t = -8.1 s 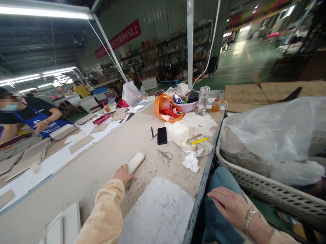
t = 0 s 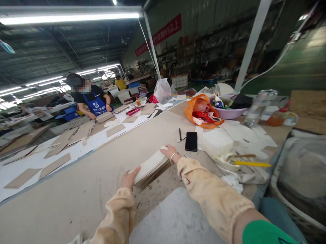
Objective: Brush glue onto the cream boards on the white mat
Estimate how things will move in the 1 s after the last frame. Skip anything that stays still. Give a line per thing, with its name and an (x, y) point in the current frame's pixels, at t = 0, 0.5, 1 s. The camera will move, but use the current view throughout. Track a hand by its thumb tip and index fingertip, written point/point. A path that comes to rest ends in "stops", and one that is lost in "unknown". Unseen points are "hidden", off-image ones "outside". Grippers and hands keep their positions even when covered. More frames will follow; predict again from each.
left hand: (138, 166)/(137, 170) (134, 167)/(134, 170) (132, 172)/(132, 171)

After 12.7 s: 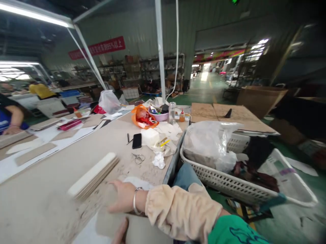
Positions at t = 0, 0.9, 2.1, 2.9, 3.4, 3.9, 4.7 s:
thick stack of cream boards: (130, 224) (118, 220) (128, 221) (128, 221) (128, 221) (128, 221) (124, 238)
thin stack of cream boards: hidden hidden hidden outside outside (115, 223) (113, 230)
right hand: (107, 221)/(110, 185) (143, 204)/(132, 194) unknown

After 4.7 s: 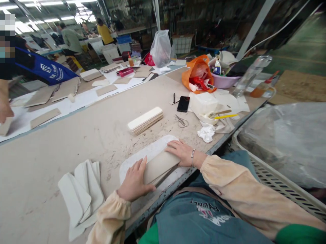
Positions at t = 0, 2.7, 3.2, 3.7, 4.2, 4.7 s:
yellow-handled glue brush: (224, 117) (230, 110) (233, 110) (228, 117) (165, 159) (152, 169)
right hand: (177, 165)/(165, 150) (226, 104)/(226, 114) (230, 104)/(230, 114) (242, 111)/(236, 117) (165, 156)/(165, 158) (152, 168)/(153, 170)

